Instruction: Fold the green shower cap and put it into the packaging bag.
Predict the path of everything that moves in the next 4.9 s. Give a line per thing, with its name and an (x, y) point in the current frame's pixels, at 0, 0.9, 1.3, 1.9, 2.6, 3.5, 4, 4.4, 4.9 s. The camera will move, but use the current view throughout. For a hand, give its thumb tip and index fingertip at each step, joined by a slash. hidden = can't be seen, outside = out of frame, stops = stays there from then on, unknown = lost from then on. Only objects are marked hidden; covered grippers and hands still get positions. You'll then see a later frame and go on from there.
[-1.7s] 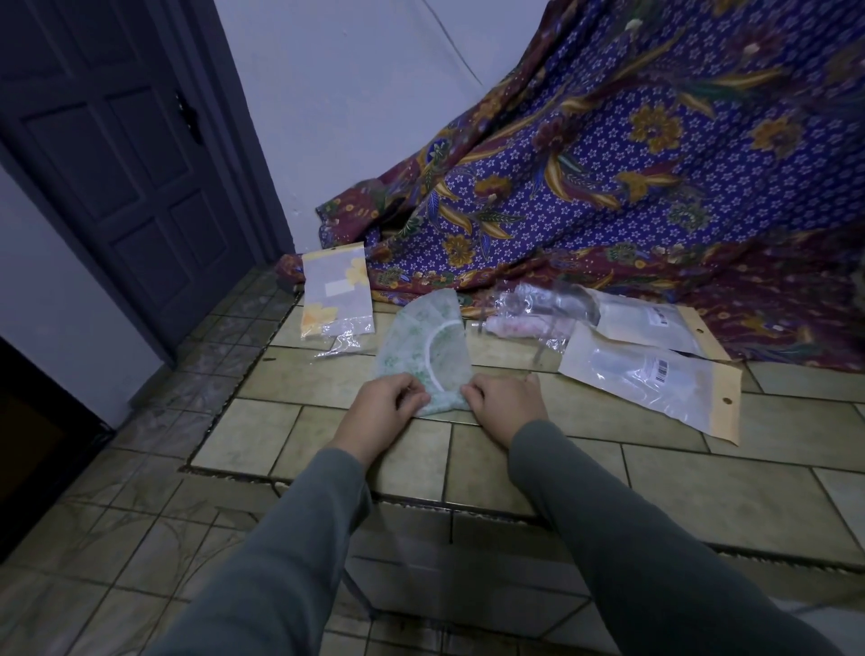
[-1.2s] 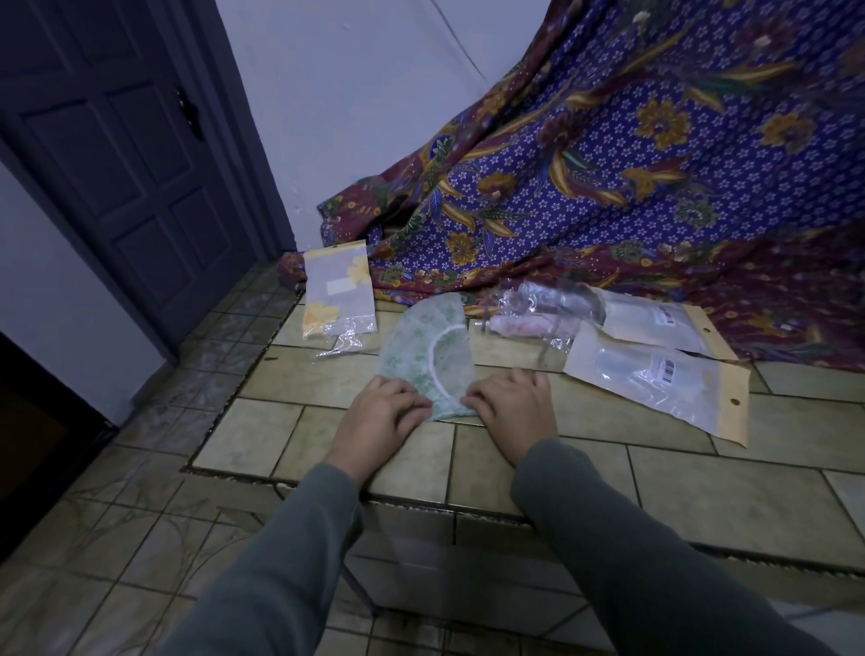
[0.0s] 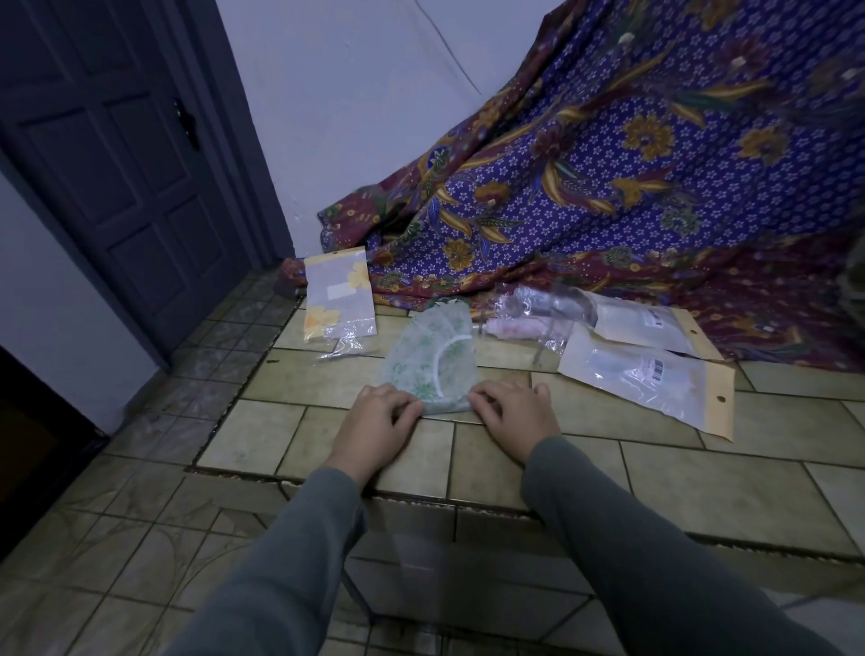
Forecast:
green shower cap: (432, 358) (437, 361) (437, 363) (443, 368) (448, 365) (450, 370) stops
left hand: (420, 402)/(418, 403) (432, 412)/(429, 401) (425, 419)/(428, 404) (424, 404)/(419, 403) (435, 403)/(431, 403) (425, 400)/(424, 402) (428, 390)/(420, 376) (433, 407)/(438, 392) (427, 408)/(430, 398)
right hand: (471, 388)/(471, 392) (458, 410)/(462, 402) (461, 409)/(461, 399) (471, 390)/(471, 400) (462, 406)/(468, 409) (475, 394)/(473, 399) (476, 380)/(480, 391) (470, 394)/(470, 401) (466, 403)/(468, 389)

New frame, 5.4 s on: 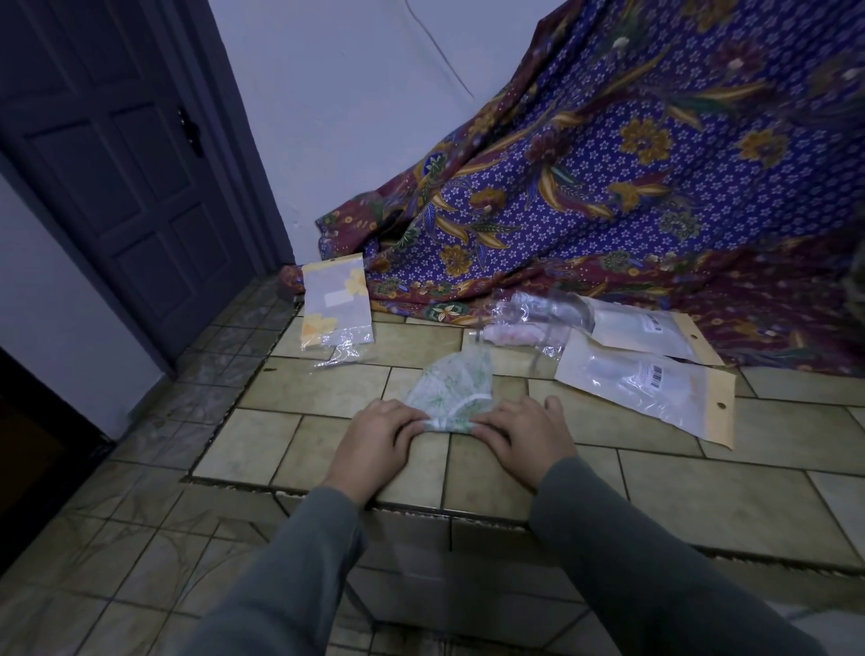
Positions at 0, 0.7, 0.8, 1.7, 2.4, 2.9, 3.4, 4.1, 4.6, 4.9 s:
green shower cap: (453, 392) (452, 386) (453, 386) (458, 397) (457, 394) (460, 392) (466, 395) (468, 412) (470, 407) (462, 406)
left hand: (424, 419)/(428, 420) (418, 400)/(421, 396) (420, 400)/(419, 397) (439, 416)/(438, 408) (429, 392)/(427, 391) (430, 407)/(444, 398) (451, 407)/(444, 398) (451, 401)/(448, 397) (458, 407)/(452, 407) (454, 412)/(452, 396)
right hand: (471, 423)/(472, 418) (472, 389)/(471, 395) (470, 388)/(472, 386) (476, 412)/(472, 394) (480, 388)/(488, 400) (484, 396)/(479, 399) (474, 400)/(475, 387) (487, 398)/(487, 401) (484, 403)/(483, 401) (459, 426)/(473, 406)

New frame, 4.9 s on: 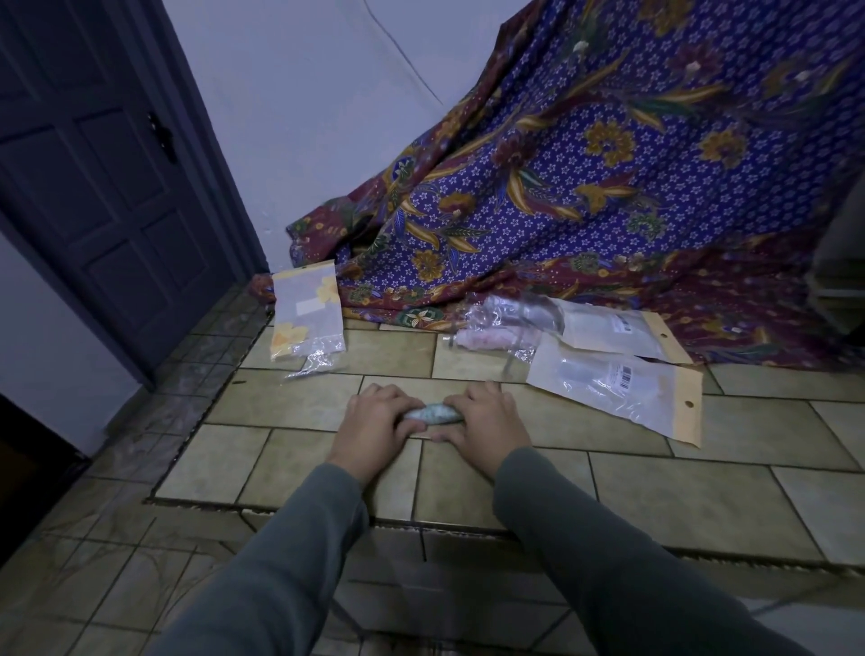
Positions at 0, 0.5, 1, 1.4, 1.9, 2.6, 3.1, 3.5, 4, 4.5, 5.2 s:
green shower cap: (434, 414) (412, 404) (391, 338) (404, 325) (420, 330) (397, 375) (370, 393) (358, 394) (364, 388) (376, 393) (383, 389)
yellow-topped packaging bag: (307, 312) (307, 312) (298, 311) (326, 301) (423, 401) (451, 407) (460, 410) (467, 414) (471, 411) stops
left hand: (426, 420)/(425, 404) (387, 381)/(388, 377) (330, 352)/(319, 333) (322, 338)/(325, 335) (359, 385)/(369, 387) (407, 378)/(391, 357) (357, 393)/(345, 390) (345, 393)/(334, 396) (348, 376)/(340, 369) (387, 389)/(377, 380) (363, 378)/(359, 375)
right hand: (431, 434)/(446, 413) (446, 401)/(438, 398) (413, 354)/(417, 355) (420, 347)/(424, 346) (438, 355)/(438, 352) (422, 386)/(422, 380) (410, 422)/(415, 390) (408, 414)/(418, 390) (421, 396)/(422, 384) (418, 398)/(421, 382) (420, 395)/(427, 378)

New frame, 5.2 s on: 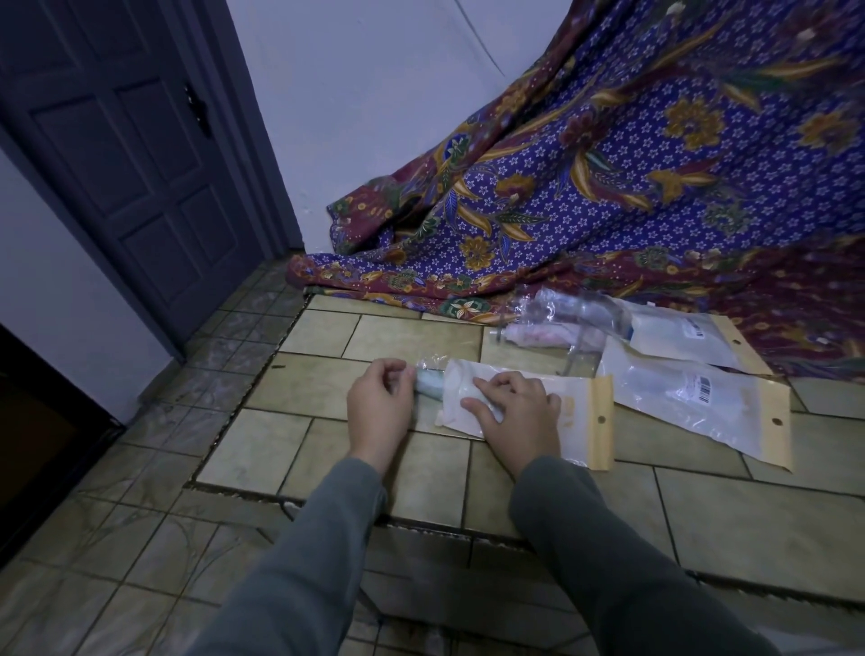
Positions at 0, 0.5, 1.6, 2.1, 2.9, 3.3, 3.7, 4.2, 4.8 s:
green shower cap: (430, 384) hidden hidden hidden hidden hidden hidden hidden (471, 346)
yellow-topped packaging bag: (526, 413) (524, 411) (500, 424) (513, 432) (504, 427) (515, 437) (490, 424) (502, 395) (484, 345)
left hand: (409, 371)/(405, 368) (419, 370)/(426, 371) (456, 384)/(435, 374) (489, 378)/(479, 357) (462, 361)/(469, 348) (450, 358)/(475, 362) (478, 355)/(469, 341) (475, 358)/(456, 315) (487, 390)/(475, 369)
right hand: (469, 393)/(475, 375) (465, 395)/(472, 378) (491, 387)/(500, 359) (485, 361)/(497, 350) (516, 352)/(511, 339) (525, 359)/(525, 358) (503, 348)/(514, 341) (507, 356)/(511, 337) (498, 363)/(499, 350)

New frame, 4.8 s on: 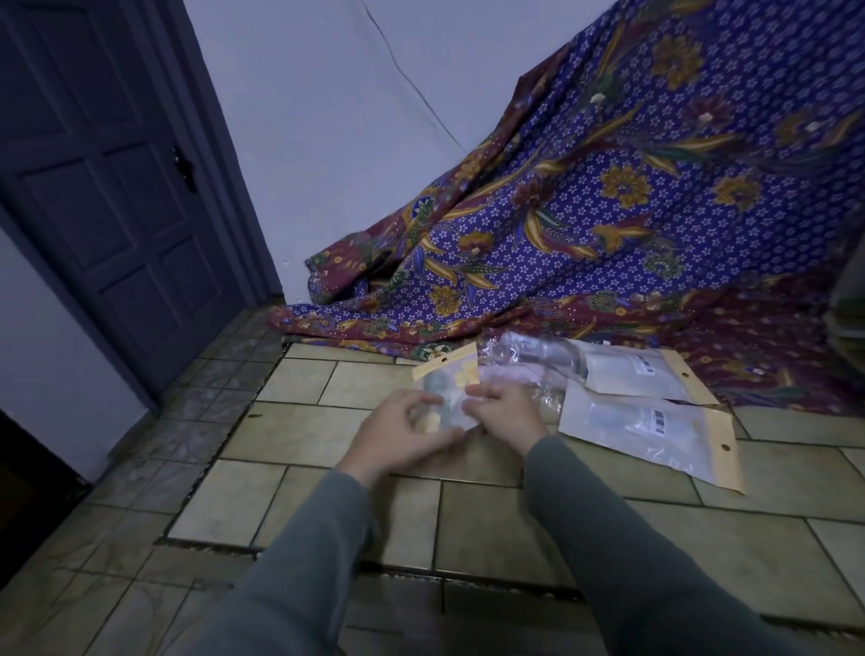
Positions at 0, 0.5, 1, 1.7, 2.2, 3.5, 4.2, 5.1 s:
green shower cap: (435, 390) (420, 391) (401, 400) (407, 410) (407, 410) (407, 410) (403, 392) (388, 416)
yellow-topped packaging bag: (449, 388) (433, 404) (412, 415) (409, 417) (409, 417) (409, 417) (407, 414) (384, 420)
yellow-topped bag with blue shower cap: (649, 430) (659, 435) (603, 465) (560, 476) (539, 467) (536, 445) (511, 416) (458, 416)
left hand: (454, 431)/(444, 411) (463, 457)/(436, 415) (431, 463)/(414, 418) (540, 435)/(510, 394) (523, 402)/(484, 360) (504, 405)/(490, 360) (449, 426)/(419, 395) (445, 415)/(423, 393)
right hand: (464, 404)/(466, 392) (553, 439)/(562, 400) (517, 421)/(514, 386) (524, 413)/(530, 386) (536, 392)/(536, 375) (531, 402)/(545, 364) (521, 439)/(533, 421) (485, 406)/(503, 407)

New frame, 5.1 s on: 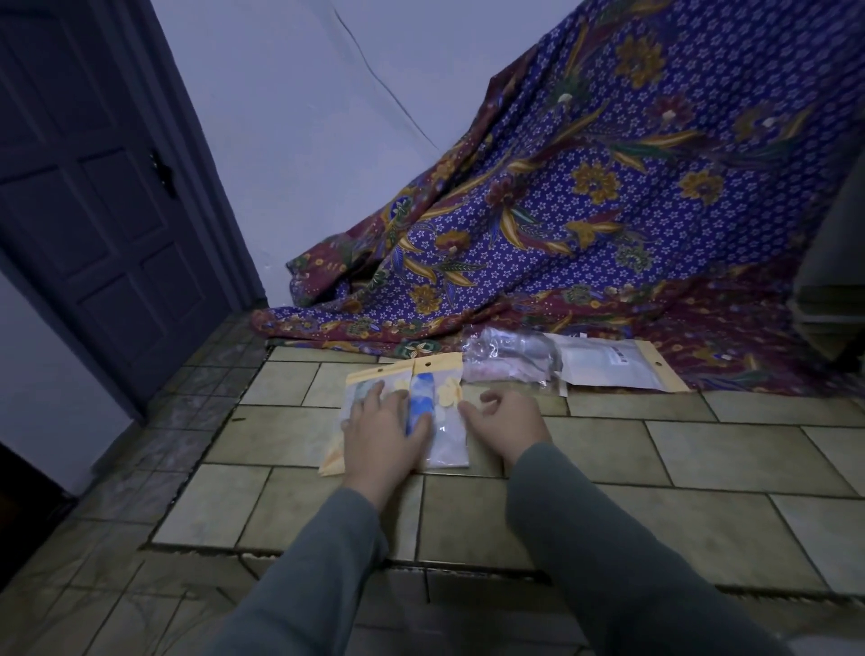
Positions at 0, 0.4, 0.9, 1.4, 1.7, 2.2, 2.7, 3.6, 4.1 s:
yellow-topped bag with blue shower cap: (614, 363) (619, 357) (638, 362) (652, 384) (640, 399) (641, 405) (639, 406) (567, 384) (514, 432)
left hand: (425, 410)/(404, 390) (538, 387)/(535, 353) (563, 389)/(566, 368) (607, 395)/(598, 383) (614, 407)/(592, 413) (636, 419)/(587, 397) (620, 420)/(613, 419) (562, 382)/(554, 391) (458, 420)/(418, 394)
right hand: (464, 400)/(482, 400) (590, 392)/(594, 362) (593, 388)/(591, 381) (645, 404)/(643, 410) (644, 416)/(645, 440) (640, 422)/(658, 431) (643, 416)/(643, 427) (576, 405)/(582, 393) (522, 427)/(528, 402)

